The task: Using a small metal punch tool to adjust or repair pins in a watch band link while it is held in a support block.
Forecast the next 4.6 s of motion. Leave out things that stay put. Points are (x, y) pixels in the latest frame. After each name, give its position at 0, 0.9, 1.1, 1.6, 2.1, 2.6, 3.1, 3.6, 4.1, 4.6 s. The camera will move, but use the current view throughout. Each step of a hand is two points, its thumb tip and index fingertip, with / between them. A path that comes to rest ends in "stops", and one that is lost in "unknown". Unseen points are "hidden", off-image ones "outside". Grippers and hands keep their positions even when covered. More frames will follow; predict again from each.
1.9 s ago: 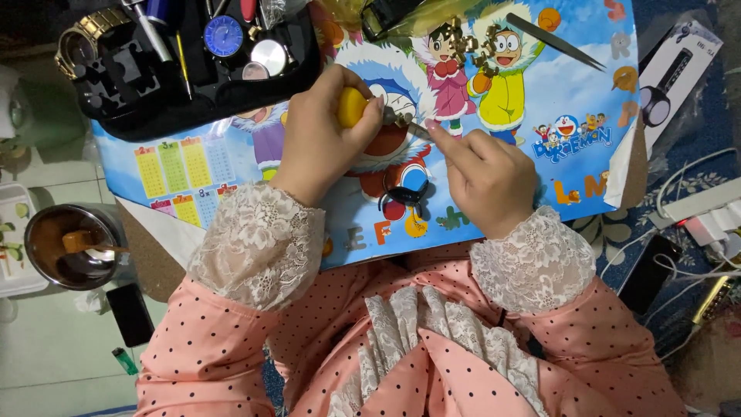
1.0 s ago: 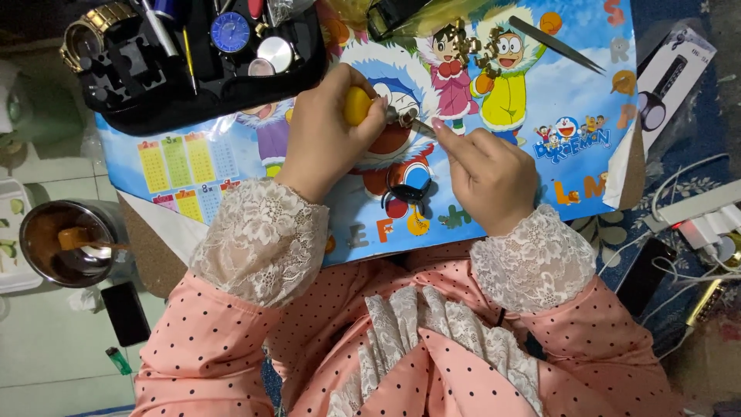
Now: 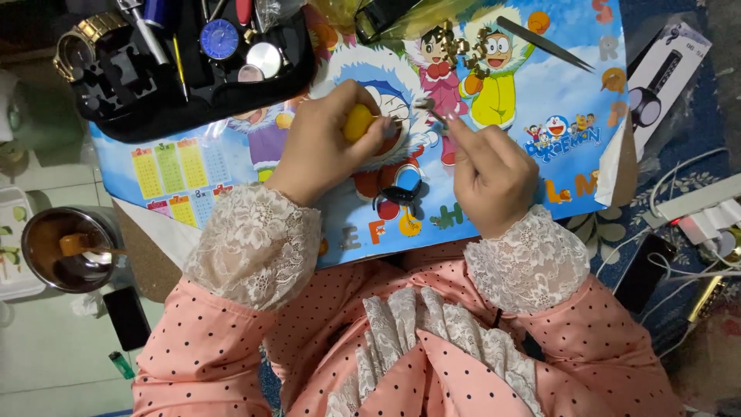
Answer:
yellow-handled pry tool: (365, 123) (338, 83) (345, 85) (370, 112) (380, 107) (379, 106) (385, 103) (400, 112) (380, 103) (383, 110)
small metal watch hammer: (440, 115) (469, 63) (444, 94) (454, 103) (444, 108) (446, 100) (441, 101) (475, 91) (471, 92) (446, 103)
gold watch band link section: (423, 104) (428, 89) (430, 86) (424, 105) (420, 99) (415, 98) (419, 98) (426, 99) (423, 93) (423, 93)
left hand: (385, 123)/(370, 116) (361, 79)/(344, 69) (365, 83)/(349, 72) (386, 107)/(377, 91) (398, 103)/(387, 95) (395, 101)/(384, 96) (403, 102)/(395, 93) (410, 110)/(413, 101) (395, 99)/(387, 91) (401, 106)/(387, 99)
right hand: (464, 135)/(453, 119) (501, 97)/(478, 64) (475, 110)/(454, 97) (486, 119)/(466, 104) (481, 123)/(455, 104) (482, 119)/(456, 97) (477, 123)/(453, 105) (499, 114)/(487, 98) (492, 116)/(486, 100) (479, 121)/(460, 108)

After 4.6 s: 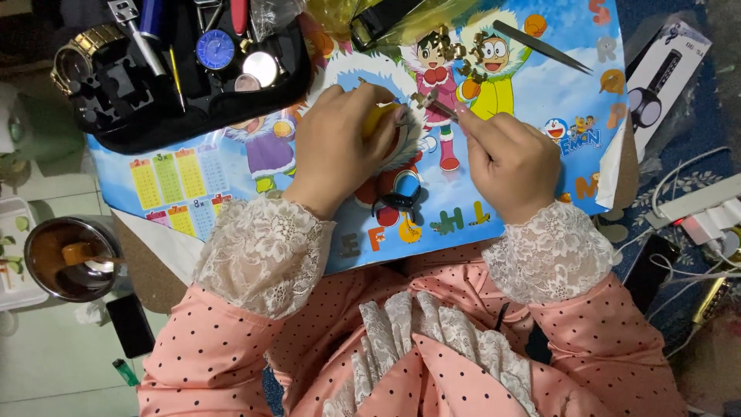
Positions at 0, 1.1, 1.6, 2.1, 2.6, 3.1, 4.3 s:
yellow-handled pry tool: (380, 117) (370, 102) (343, 95) (374, 100) (383, 105) (380, 103) (382, 110)
small metal watch hammer: (443, 109) (437, 106) (433, 110) (435, 114) (432, 110) (430, 118) (425, 112)
gold watch band link section: (418, 100) (406, 101) (401, 110) (403, 101) stops
left hand: (397, 113)/(383, 106) (392, 98)/(380, 70) (364, 103)/(355, 85) (375, 105)/(370, 108) (380, 105)/(382, 106) (377, 105)/(382, 101) (378, 113)/(376, 114)
right hand: (477, 126)/(457, 114) (469, 126)/(449, 113) (457, 126)/(448, 111) (463, 128)/(449, 112) (462, 122)/(449, 106) (468, 132)/(447, 116) (458, 127)/(437, 107)

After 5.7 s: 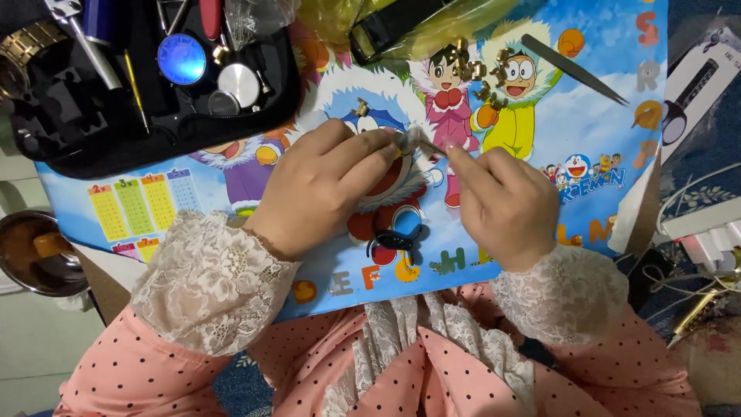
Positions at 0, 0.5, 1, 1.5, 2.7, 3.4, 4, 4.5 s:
yellow-handled pry tool: (393, 153) (392, 153) (388, 155) (389, 153) (387, 154) (382, 155) (346, 125) (360, 121)
left hand: (382, 156)/(385, 150) (381, 158)/(386, 150) (382, 159)/(384, 154) (380, 157)/(383, 157) (387, 154)/(392, 157) (382, 158)/(383, 159) (381, 131)/(366, 91) (390, 113)/(370, 87)
right hand: (485, 166)/(447, 148) (485, 156)/(449, 144) (490, 156)/(450, 139) (480, 161)/(444, 140) (467, 164)/(442, 143) stops

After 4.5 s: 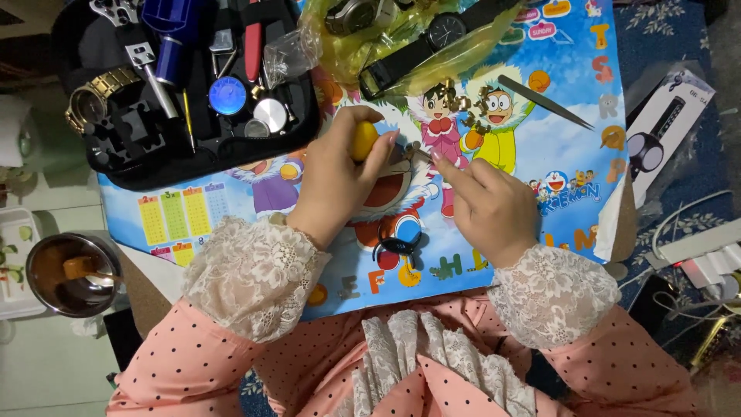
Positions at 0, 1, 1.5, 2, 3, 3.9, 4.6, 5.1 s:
yellow-handled pry tool: (368, 141) (370, 137) (367, 133) (364, 135) (366, 132) (364, 131) (365, 131) (324, 116)
small metal watch hammer: (425, 158) (425, 157) (425, 159) (431, 154) (425, 140) (423, 149) (423, 149) (435, 138)
gold watch band link section: (409, 152) (409, 152) (408, 151) (415, 147) (408, 137) (405, 140) stops
left hand: (393, 134)/(376, 115) (395, 129)/(379, 111) (388, 125)/(372, 107) (391, 125)/(375, 105) (390, 129)/(373, 110) (389, 127)/(372, 112) (388, 128)/(371, 112) (344, 104)/(328, 93)
right hand: (461, 180)/(438, 163) (461, 180)/(438, 161) (461, 180)/(437, 163) (462, 178)/(440, 162) (463, 156)/(435, 140) (467, 165)/(433, 153) (463, 166)/(433, 151) (477, 158)/(447, 143)

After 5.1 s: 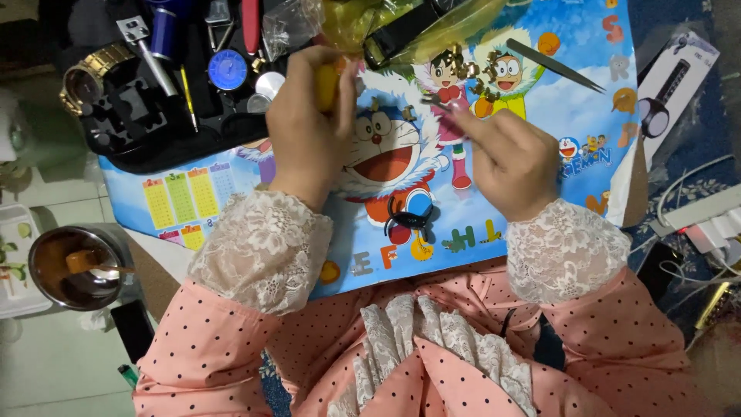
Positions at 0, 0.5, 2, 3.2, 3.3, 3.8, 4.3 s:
yellow-handled pry tool: (330, 85) (346, 96) (358, 99) (371, 119) (367, 119) (368, 116) (361, 111)
small metal watch hammer: (443, 107) (420, 123) (522, 84) (457, 120) (441, 118) (469, 117) (428, 120)
left hand: (350, 71)/(334, 59) (369, 83)/(349, 77) (376, 99)/(365, 79) (391, 117)/(386, 103) (388, 116)/(383, 102) (391, 113)/(384, 101) (385, 109)/(379, 97)
right hand: (486, 125)/(457, 109) (464, 135)/(431, 125) (541, 114)/(530, 89) (479, 148)/(469, 127) (469, 142)/(449, 123) (496, 143)/(483, 118) (464, 144)/(441, 124)

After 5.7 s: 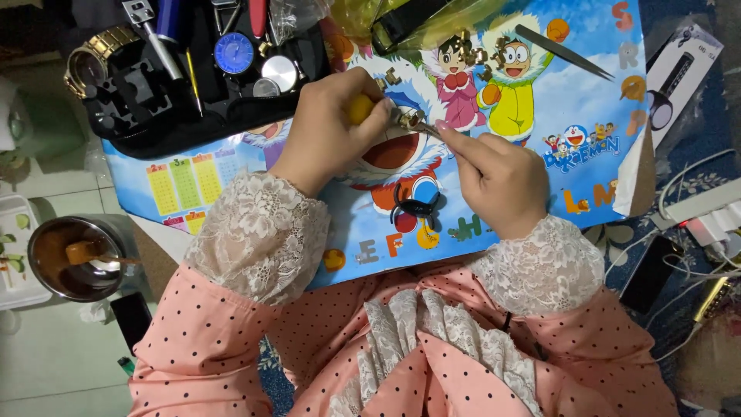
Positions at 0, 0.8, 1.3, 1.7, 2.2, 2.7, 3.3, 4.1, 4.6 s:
yellow-handled pry tool: (367, 110) (391, 118) (383, 110) (378, 113) (374, 109) (377, 106) (380, 104) (397, 132) (394, 143)
small metal watch hammer: (431, 131) (448, 110) (469, 101) (442, 118) (436, 114) stops
gold watch band link section: (410, 118) (426, 115) (421, 110) stops
left hand: (388, 101)/(379, 102) (420, 111)/(408, 107) (407, 100)/(401, 98) (398, 102)/(395, 100) (396, 101)/(391, 97) (399, 99)/(394, 95) (402, 95)/(397, 93) (393, 119)/(408, 113) (388, 135)/(397, 130)
right hand: (464, 144)/(440, 124) (477, 132)/(459, 108) (491, 125)/(481, 99) (477, 140)/(455, 121) (473, 142)/(451, 118) (471, 142)/(449, 118) (472, 143)/(449, 119) (465, 147)/(451, 120) (463, 146)/(450, 121)

